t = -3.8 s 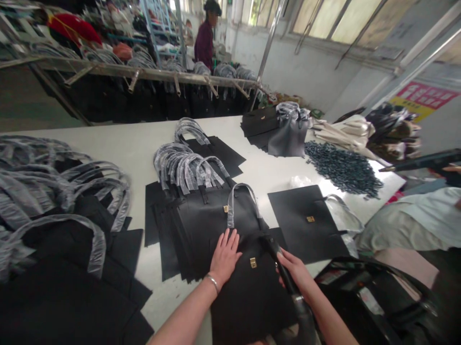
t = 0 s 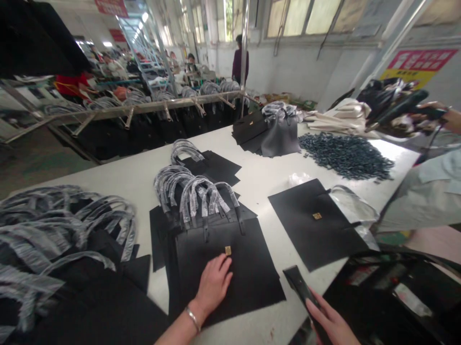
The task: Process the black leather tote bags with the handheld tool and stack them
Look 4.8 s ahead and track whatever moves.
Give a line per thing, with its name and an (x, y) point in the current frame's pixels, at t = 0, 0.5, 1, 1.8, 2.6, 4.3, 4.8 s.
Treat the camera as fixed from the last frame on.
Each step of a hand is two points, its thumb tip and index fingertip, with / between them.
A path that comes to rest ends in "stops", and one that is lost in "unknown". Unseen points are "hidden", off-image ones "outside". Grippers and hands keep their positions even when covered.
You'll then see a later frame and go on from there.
black handheld vacuum nozzle: (305, 296) (303, 294) (301, 291) (300, 293) (314, 288) hidden (305, 291)
black leather tote panel with gold clasp: (230, 270) (235, 262) (230, 279) (221, 285) (221, 283) (225, 293) (225, 294)
left hand: (228, 271)/(230, 259) (202, 221)/(200, 217) (193, 249)/(193, 250) (261, 267)/(264, 257) (273, 268)/(274, 267) (273, 275)/(269, 258) (269, 278)/(264, 257)

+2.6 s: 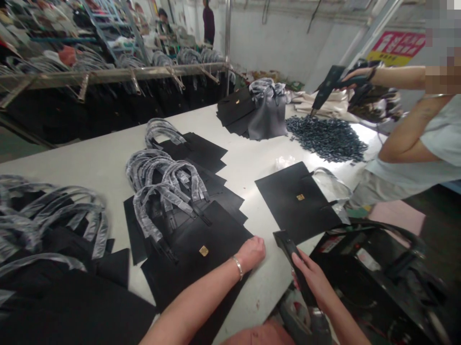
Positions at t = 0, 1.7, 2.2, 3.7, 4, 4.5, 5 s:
black handheld vacuum nozzle: (297, 264) hidden (288, 267) (257, 224) (246, 210) (240, 201) (268, 213)
black leather tote panel with gold clasp: (209, 268) (214, 276) (215, 277) (220, 269) stops
left hand: (259, 249)/(260, 247) (259, 256)/(256, 240) (256, 258)/(251, 240) (225, 211)/(222, 200) (225, 213)/(222, 203) (225, 213)/(222, 203) (240, 202)/(243, 203)

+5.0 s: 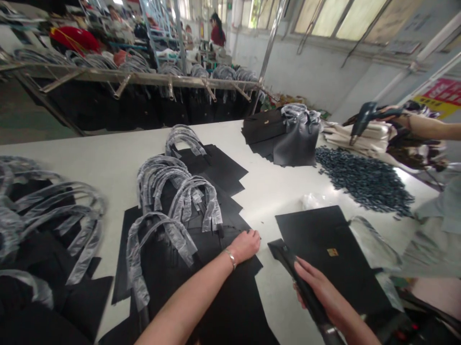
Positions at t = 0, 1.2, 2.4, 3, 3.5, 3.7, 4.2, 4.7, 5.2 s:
black handheld vacuum nozzle: (295, 274) (281, 265) outside outside outside outside outside outside outside
black leather tote panel with gold clasp: (212, 324) (212, 324) outside outside stops
left hand: (256, 242)/(258, 242) (245, 272)/(247, 262) (242, 333)/(238, 335) (269, 344)/outside (271, 318)/(270, 320) (260, 312)/(263, 314) (254, 330)/(259, 321) (254, 330)/(258, 322) (266, 328)/(264, 332)
right hand: (293, 262)/(289, 257) (275, 247)/(269, 245) outside outside outside outside outside outside outside

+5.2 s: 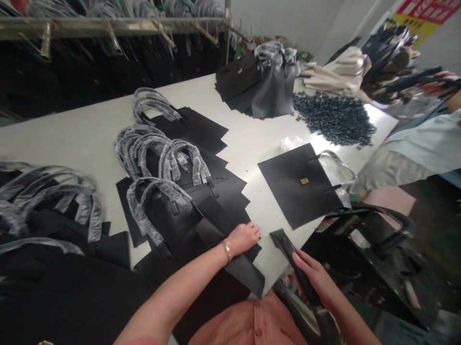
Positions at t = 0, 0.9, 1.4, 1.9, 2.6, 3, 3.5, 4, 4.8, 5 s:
black handheld vacuum nozzle: (294, 263) (287, 263) (280, 268) (274, 259) (277, 219) (278, 216) (263, 208) (274, 204) (228, 227) (229, 223)
black leather tote panel with gold clasp: (211, 290) (211, 290) (211, 290) (211, 290) (211, 290) (211, 290) (211, 290) (211, 290) (206, 272) (207, 271)
left hand: (255, 236)/(254, 238) (249, 229)/(250, 231) (247, 234)/(249, 234) (246, 234)/(249, 229) (248, 205)/(248, 202) (247, 199)/(248, 202) (237, 193)/(242, 193) (236, 203)/(241, 197) (205, 240)/(201, 230) (207, 241)/(203, 229)
right hand: (292, 253)/(290, 246) (286, 257)/(281, 248) (277, 260)/(270, 252) (275, 254)/(269, 248) (274, 211)/(273, 209) (276, 209)/(276, 206) (260, 200)/(256, 200) (269, 195)/(267, 193) (232, 230)/(232, 223) (225, 218)/(224, 213)

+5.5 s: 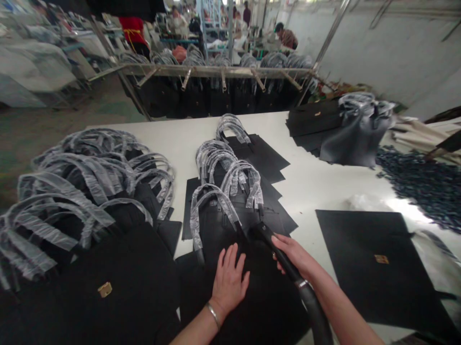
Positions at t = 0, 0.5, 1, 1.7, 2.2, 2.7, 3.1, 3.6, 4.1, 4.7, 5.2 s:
black handheld vacuum nozzle: (277, 250) (259, 232) (286, 276) (241, 295) (243, 283) (285, 278) (287, 273) (247, 321) (239, 311) (218, 303) (205, 296)
black leather tote panel with gold clasp: (245, 302) (247, 293) (258, 306) (249, 325) (254, 329) stops
left hand: (247, 272)/(246, 255) (245, 271)/(246, 257) (272, 282)/(272, 266) (241, 333)/(243, 307) (240, 332)/(243, 308) (237, 331)/(245, 310) (237, 331)/(246, 309) (237, 335)/(243, 321) (236, 334)/(242, 321) (237, 331)/(242, 325) unknown
right hand: (271, 236)/(267, 237) (258, 235)/(261, 227) (288, 279)/(287, 262) (237, 293)/(238, 274) (240, 275)/(246, 257) (282, 267)/(281, 270) (286, 264)/(286, 261) (243, 321)/(245, 299) (239, 313)/(239, 291) (212, 297)/(217, 278) (201, 294)/(208, 272)

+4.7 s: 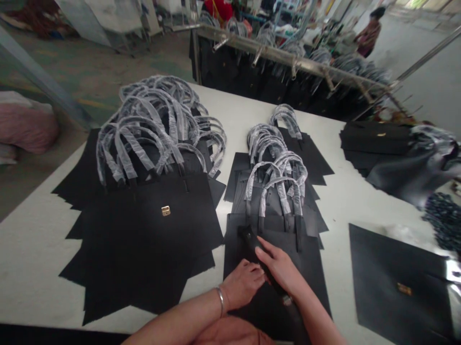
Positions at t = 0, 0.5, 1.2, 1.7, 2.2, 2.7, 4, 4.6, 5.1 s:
black handheld vacuum nozzle: (258, 255) (250, 245) (266, 258) (286, 256) (299, 266) (298, 284) (294, 293) (292, 275) (292, 266)
black leather tote panel with gold clasp: (279, 287) (279, 287) (277, 287) (277, 284) (282, 286) (283, 290) (293, 293) (298, 278) (292, 281)
right hand: (257, 248)/(256, 238) (250, 241)/(251, 230) (266, 252)/(262, 240) (286, 251)/(284, 241) (298, 255)/(293, 246) (306, 281)/(299, 269) (301, 284)/(292, 276) (298, 279)/(284, 263) (296, 266)/(287, 254)

